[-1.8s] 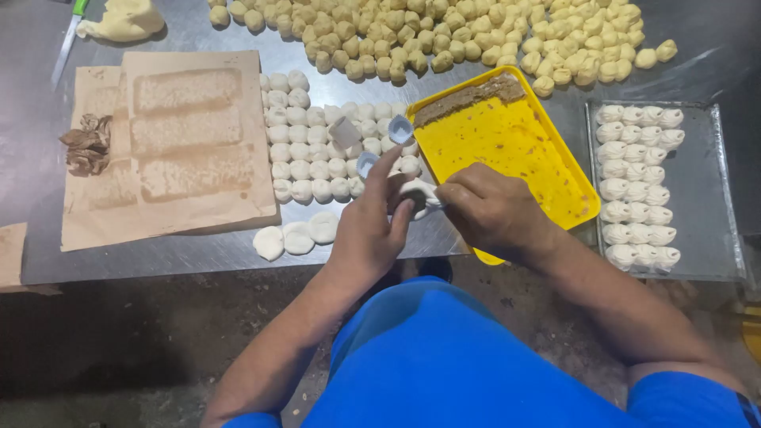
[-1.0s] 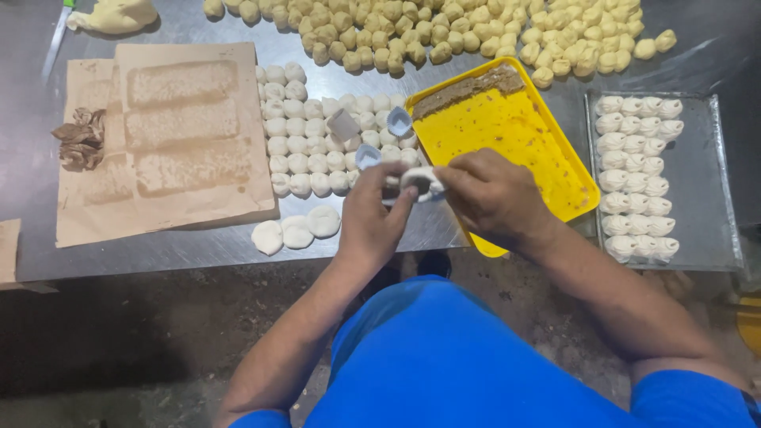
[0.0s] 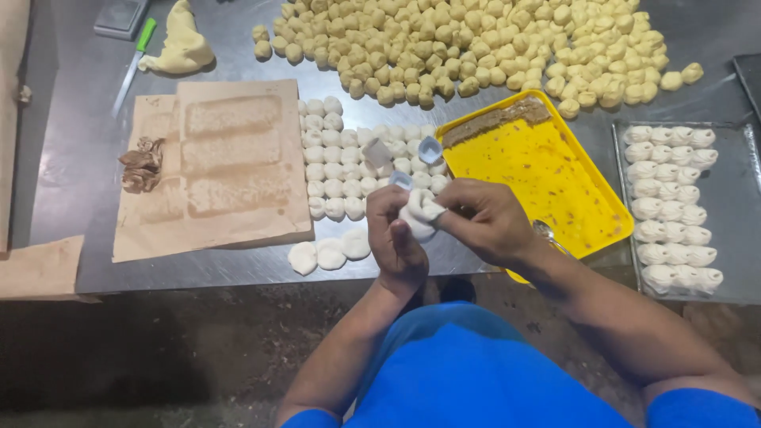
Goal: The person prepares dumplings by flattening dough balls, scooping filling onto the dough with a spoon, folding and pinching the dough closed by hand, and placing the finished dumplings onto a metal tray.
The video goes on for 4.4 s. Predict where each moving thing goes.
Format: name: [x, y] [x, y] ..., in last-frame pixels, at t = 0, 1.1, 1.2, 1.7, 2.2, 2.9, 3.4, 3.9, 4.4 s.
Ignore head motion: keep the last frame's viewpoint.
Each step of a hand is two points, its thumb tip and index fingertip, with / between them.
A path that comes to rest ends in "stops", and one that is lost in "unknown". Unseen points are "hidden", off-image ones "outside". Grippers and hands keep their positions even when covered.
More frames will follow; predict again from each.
white pleated dumpling: [422, 213] [434, 217] [434, 216] [435, 225] [432, 226] [432, 233] [415, 235] [429, 249] [415, 236]
left hand: [397, 226]/[408, 194] [430, 215]/[424, 201] [431, 210]/[426, 201] [448, 243]/[423, 211] [444, 258]/[419, 213] [443, 290]/[416, 217] [433, 251]/[408, 213] [447, 274]/[422, 229] [437, 234]/[413, 212]
right hand: [432, 218]/[430, 212] [449, 225]/[446, 205] [451, 227]/[451, 215] [463, 234]/[461, 211] [463, 231]/[457, 198] [454, 233]/[443, 216] [443, 237]/[432, 201] [448, 251]/[448, 234] [444, 234]/[438, 221]

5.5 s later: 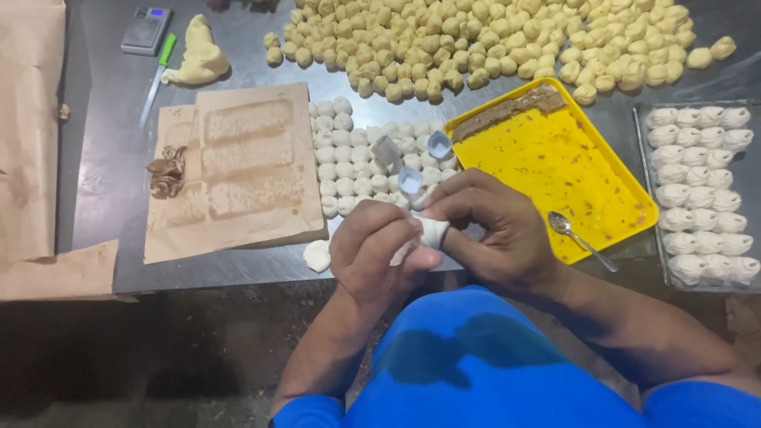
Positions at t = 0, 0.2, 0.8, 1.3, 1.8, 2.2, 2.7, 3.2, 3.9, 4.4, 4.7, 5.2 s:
white pleated dumpling: [426, 235] [416, 242] [440, 249] [575, 246] [592, 240] [535, 241] [420, 226] [424, 246] [569, 252] [717, 226] [733, 167] [725, 169]
stack of white paper cups: [410, 180] [410, 180] [410, 180] [400, 177] [391, 177] stops
white paper cup: hidden hidden hidden hidden hidden [409, 231] [409, 227] [416, 242] [568, 265] [730, 236] [750, 170] hidden
left hand: [448, 260]/[414, 223] [425, 233]/[408, 222] [458, 259]/[433, 222] [408, 190]/[406, 188] [406, 173]/[398, 173] [407, 239]/[406, 238] [372, 267]/[366, 260] [397, 228]/[420, 230] [566, 230]/[579, 244] [689, 205]/[704, 211] [586, 222]/[580, 227] [508, 286]/[502, 283]
right hand: [435, 233]/[431, 218] [426, 240]/[423, 219] [458, 252]/[448, 234] [589, 251]/[584, 236] [605, 245]/[599, 230] [549, 241]/[546, 231] [431, 226]/[426, 219] [434, 239]/[430, 231] [582, 247]/[582, 240] [728, 234]/[742, 204] [735, 173]/[751, 158] [720, 172]/[731, 163]

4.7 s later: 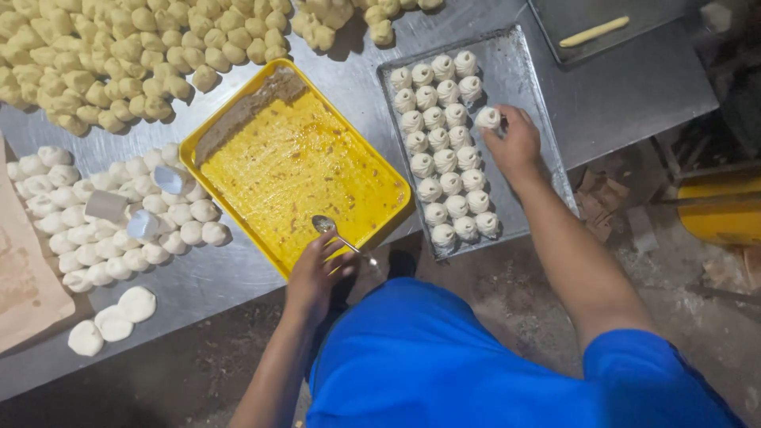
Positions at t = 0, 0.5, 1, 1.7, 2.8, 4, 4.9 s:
white pleated dumpling: [487, 118] [501, 107] [478, 114] [432, 129] stops
white dough wrapper dumpling: [137, 304] [137, 304] [137, 304] [110, 297] [169, 316] [146, 347] [149, 340]
metal spoon: [342, 239] [342, 239] [342, 239] [342, 239] [320, 245] [277, 98] [273, 102]
white paper cup: [492, 126] hidden hidden hidden [437, 143] stops
left hand: [315, 242]/[333, 233] [265, 320]/[276, 305] [80, 335]/[75, 328] [94, 306]/[85, 302] [146, 322]/[161, 307] [98, 348]/[128, 334] [116, 340]/[137, 327]
right hand: [483, 130]/[495, 109] [488, 118]/[501, 102] [411, 208]/[422, 187] [198, 343]/[203, 315] [319, 260]/[326, 255] [285, 113]/[283, 106] [284, 110]/[282, 100]

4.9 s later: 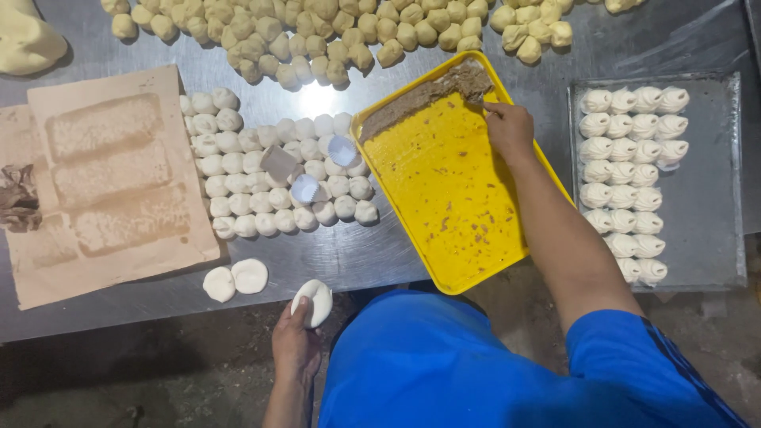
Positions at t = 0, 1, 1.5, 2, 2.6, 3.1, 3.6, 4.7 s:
white dough wrapper dumpling: [312, 303] [369, 247] [342, 262] [321, 349] [283, 389] [265, 371] [263, 367] [270, 344]
metal spoon: [483, 103] [395, 253] [506, 251] [477, 331] stops
left hand: [302, 298]/[310, 290] [372, 246]/[374, 225] [341, 268]/[343, 232] [311, 351]/[329, 310] [277, 397]/[275, 365] [276, 370]/[236, 331] [270, 366]/[219, 340] [269, 354]/[260, 331]
right hand: [489, 113]/[485, 102] [430, 260]/[413, 244] [516, 261]/[521, 250] [361, 359]/[342, 319] [325, 386]/[312, 366] [308, 367]/[277, 359] [309, 358]/[285, 341] [302, 341]/[280, 326]

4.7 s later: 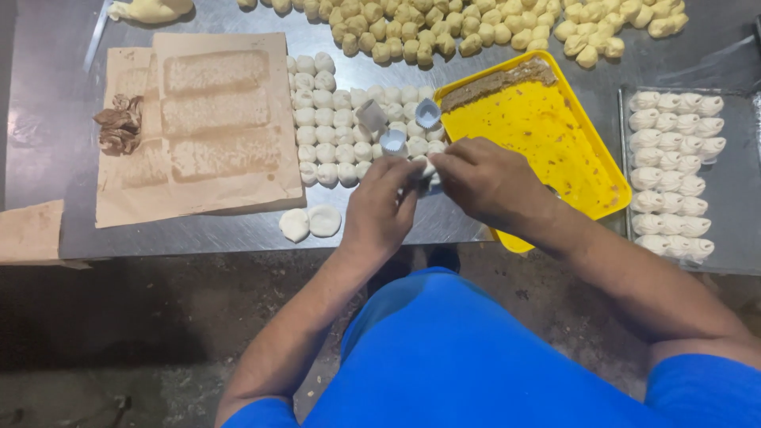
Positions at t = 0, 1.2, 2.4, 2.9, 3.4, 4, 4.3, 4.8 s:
white dough wrapper dumpling: [426, 171] [391, 190] [394, 219] [391, 225] [387, 225] [375, 234] [383, 231] [384, 233]
left hand: [413, 191]/[415, 164] [366, 205]/[375, 175] [389, 208]/[384, 201] [401, 246]/[380, 205] [391, 263]/[375, 208] [395, 220]/[374, 214] [380, 281]/[367, 210] [379, 218]/[367, 213]
right hand: [444, 180]/[433, 160] [408, 197]/[410, 180] [416, 225]/[409, 203] [415, 222]/[407, 204] [413, 227]/[401, 205] [411, 235]/[398, 214] [410, 230]/[403, 217] [408, 226]/[405, 214]

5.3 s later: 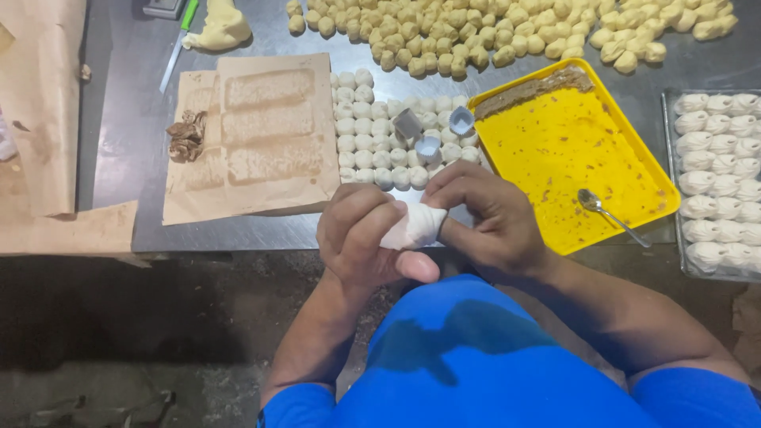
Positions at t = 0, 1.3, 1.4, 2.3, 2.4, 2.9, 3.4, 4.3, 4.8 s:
white dough wrapper dumpling: [413, 224] [595, 251] [605, 251] [481, 205] [450, 197] [429, 204] [509, 219] [718, 236] outside
stack of white paper cups: [428, 147] [429, 153] [429, 153] [445, 163] stops
white paper cup: hidden hidden hidden [422, 200] [416, 196] [423, 206] [506, 231] [707, 248] outside
left hand: [439, 282]/[394, 209] [425, 165]/[425, 166] [426, 169]/[425, 170] [430, 220]/[424, 209] [420, 214]/[413, 205] [385, 210]/[395, 207] [511, 206]/[514, 207] [708, 211]/[718, 229] [717, 201]/[723, 214]
right hand: [434, 226]/[429, 211] [612, 253]/[607, 242] [621, 255]/[617, 244] [493, 207]/[490, 198] [461, 200]/[458, 191] [440, 202]/[438, 197] [519, 223]/[520, 211] [744, 243]/[747, 231] outside

